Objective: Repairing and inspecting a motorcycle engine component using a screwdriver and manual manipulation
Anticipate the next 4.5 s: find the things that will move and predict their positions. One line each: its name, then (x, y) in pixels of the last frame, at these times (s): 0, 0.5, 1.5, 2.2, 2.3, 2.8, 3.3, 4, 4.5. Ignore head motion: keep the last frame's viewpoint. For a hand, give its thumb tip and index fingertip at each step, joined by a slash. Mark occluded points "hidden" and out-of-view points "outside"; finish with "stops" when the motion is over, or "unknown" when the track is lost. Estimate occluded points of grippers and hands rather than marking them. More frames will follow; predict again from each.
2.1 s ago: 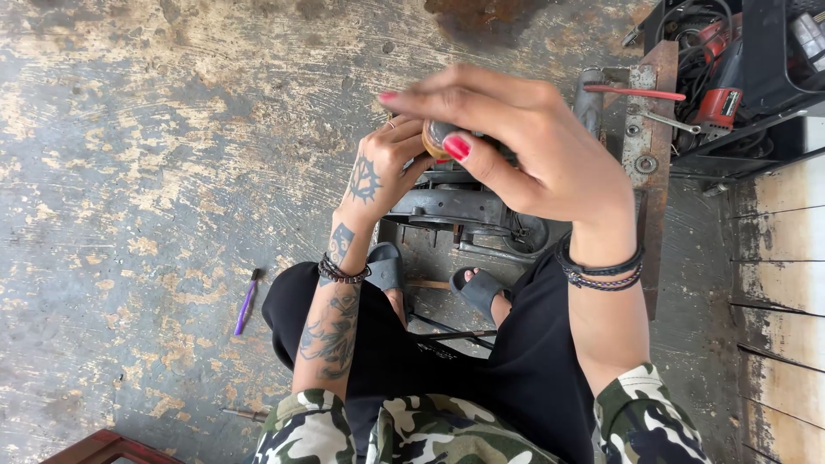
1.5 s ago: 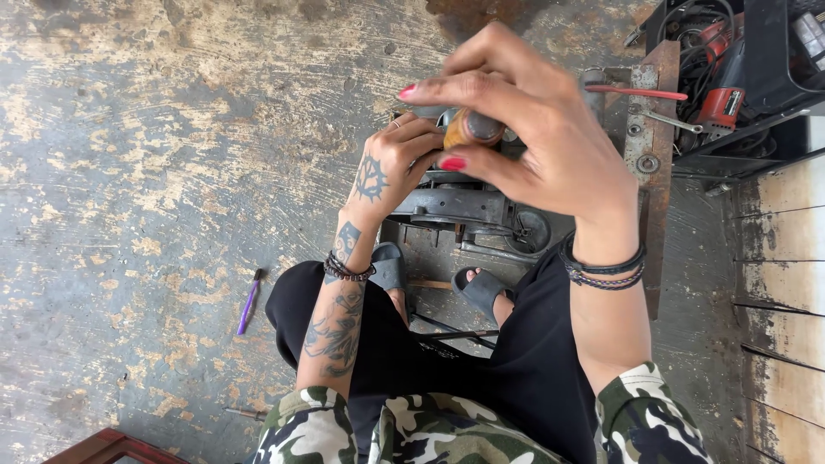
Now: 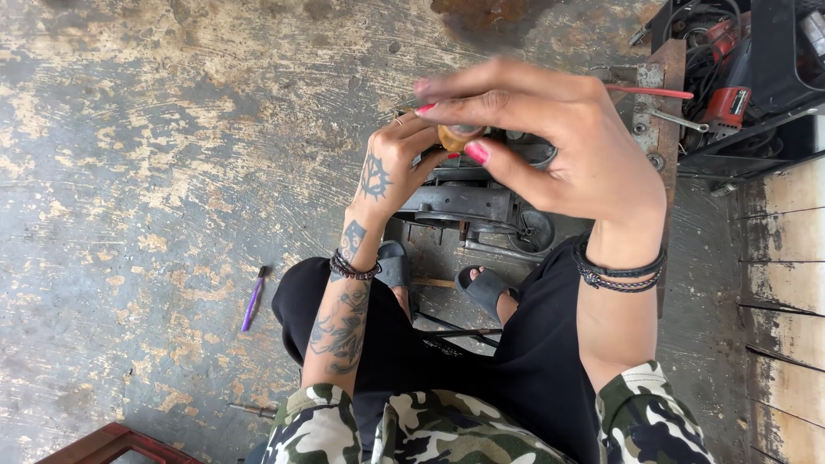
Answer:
wooden-handled screwdriver: (458, 137) (471, 137) (474, 149) (446, 163) (443, 162) (457, 158) (456, 159) (463, 158) (464, 156)
left hand: (454, 148)/(452, 132) (454, 146)/(451, 144) (464, 159)/(457, 138) (439, 154)/(415, 169) (428, 147)/(418, 160) (443, 150)/(444, 143) (445, 149)/(448, 134) (458, 150)/(457, 138) (448, 150)/(445, 143)
right hand: (472, 140)/(422, 116) (443, 156)/(455, 122) (435, 167)/(450, 132) (431, 175)/(434, 138) (412, 167)/(450, 133) (446, 157)/(431, 130) (442, 150)/(423, 131) (449, 155)/(440, 140) (442, 183)/(423, 124)

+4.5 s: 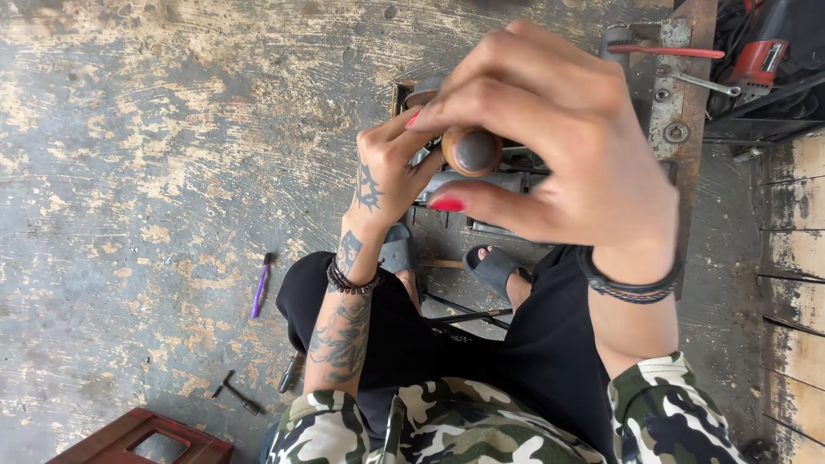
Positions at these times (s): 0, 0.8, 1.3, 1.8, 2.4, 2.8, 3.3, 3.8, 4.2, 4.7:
wooden-handled screwdriver: (469, 150) (458, 159) (471, 154) (470, 150) (479, 167) (477, 156) (476, 153) (463, 150) (465, 144) (473, 144)
left hand: (450, 136)/(447, 129) (449, 140)/(452, 115) (449, 135)/(441, 134) (452, 137)/(446, 132) (451, 134)/(434, 151) (458, 141)/(452, 132) (458, 141)/(452, 118) (449, 133)/(424, 148) (455, 135)/(446, 135) (464, 140)/(458, 126)
right hand: (444, 204)/(420, 125) (459, 146)/(428, 159) (467, 166)/(421, 143) (437, 187)/(411, 124) (450, 215)/(428, 131) (445, 201)/(431, 131) (441, 195)/(427, 129) (443, 183)/(434, 144) (424, 178)/(455, 130) (428, 188)/(464, 119)

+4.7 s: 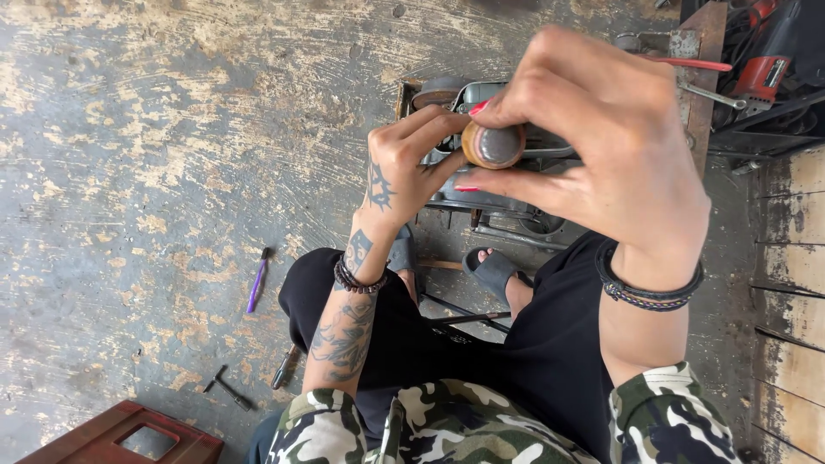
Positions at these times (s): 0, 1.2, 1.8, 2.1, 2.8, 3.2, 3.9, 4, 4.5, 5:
wooden-handled screwdriver: (490, 144) (477, 168) (483, 127) (454, 125) (471, 142) (470, 144) (483, 155) (483, 155) (483, 160) (489, 172)
left hand: (477, 141)/(472, 127) (453, 140)/(453, 132) (479, 134)/(466, 115) (461, 135)/(444, 115) (463, 144)/(449, 123) (463, 144)/(448, 124) (466, 152)/(456, 127) (465, 149)/(455, 124) (464, 150)/(457, 124) (466, 159)/(459, 134)
right hand: (448, 186)/(488, 119) (473, 174)/(450, 152) (507, 144)/(475, 92) (474, 133)/(426, 99) (492, 146)/(447, 125) (490, 152)/(443, 128) (496, 171)/(463, 141) (497, 170)/(463, 141) (497, 172)/(464, 145) (504, 194)/(467, 158)

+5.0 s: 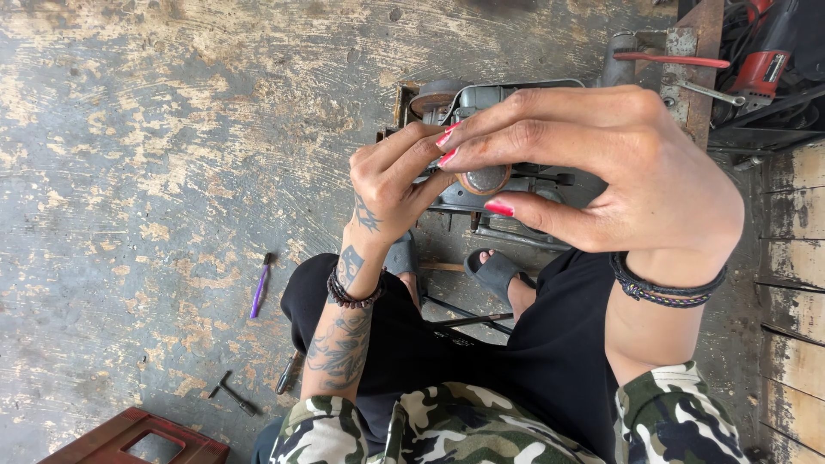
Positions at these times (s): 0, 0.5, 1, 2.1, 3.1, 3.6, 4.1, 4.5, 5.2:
wooden-handled screwdriver: (483, 178) (464, 162) (450, 163) (467, 163) (487, 150) (462, 167) (470, 160) (473, 155) (488, 156)
left hand: (461, 164)/(454, 140) (466, 159)/(453, 128) (460, 153)/(439, 118) (466, 154)/(448, 123) (471, 176)/(469, 127) (469, 171)/(464, 130) (471, 157)/(459, 137) (486, 158)/(467, 123) (486, 157)/(469, 126)
right hand: (497, 202)/(460, 167) (434, 188)/(465, 155) (461, 184)/(423, 143) (427, 185)/(418, 167) (425, 183)/(479, 125) (429, 204)/(454, 143) (484, 183)/(451, 116) (470, 186)/(481, 139) (475, 190)/(466, 160)

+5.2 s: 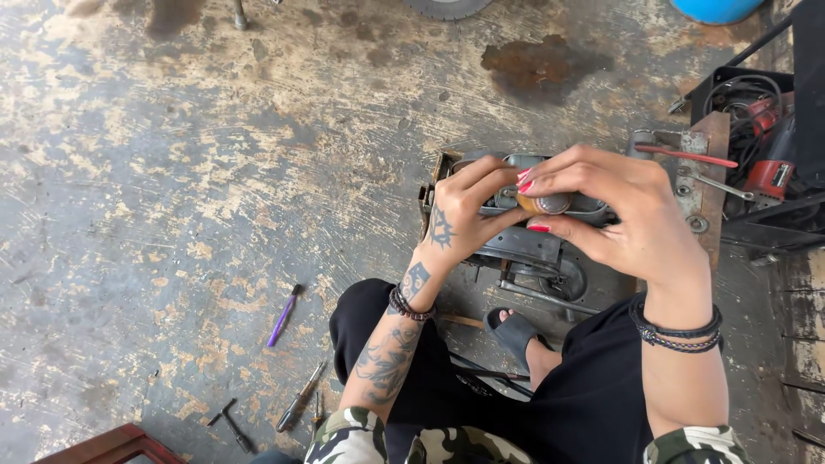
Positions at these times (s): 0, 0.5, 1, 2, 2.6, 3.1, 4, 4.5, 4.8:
wooden-handled screwdriver: (540, 201) (542, 195) (524, 212) (532, 190) (537, 194) (523, 197) (521, 196) (568, 167) (584, 172)
left hand: (535, 205)/(523, 180) (529, 205)/(526, 181) (521, 210)/(504, 193) (527, 199)/(516, 173) (524, 200)/(524, 178) (524, 202)/(516, 178) (522, 218)/(520, 148) (516, 213)/(515, 148) (531, 211)/(520, 144)
right hand: (532, 222)/(528, 197) (544, 215)/(538, 181) (541, 227)/(514, 185) (523, 197)/(517, 178) (531, 206)/(523, 177) (521, 218)/(510, 171) (521, 210)/(505, 174) (577, 180)/(557, 132) (592, 187)/(559, 134)

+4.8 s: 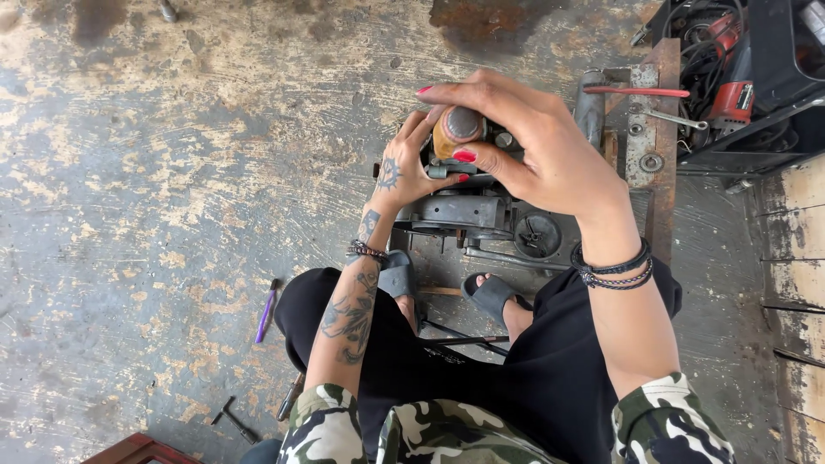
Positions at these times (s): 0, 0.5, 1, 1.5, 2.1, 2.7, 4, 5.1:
wooden-handled screwdriver: (455, 133) (424, 169) (415, 161) (430, 138) (418, 185) (422, 180) (499, 194) (488, 174)
left hand: (469, 175)/(446, 105) (465, 166)/(447, 120) (477, 174)/(449, 118) (479, 175)/(455, 121) (477, 181)/(454, 117) (479, 183)/(453, 116) (484, 177)/(462, 120) (489, 178)/(465, 120)
right hand: (462, 148)/(425, 93) (415, 190)/(407, 149) (400, 182)/(418, 139) (403, 135)/(445, 142) (404, 186)/(421, 204) (431, 156)/(442, 189) (508, 221)/(534, 188) (507, 184)/(526, 164)

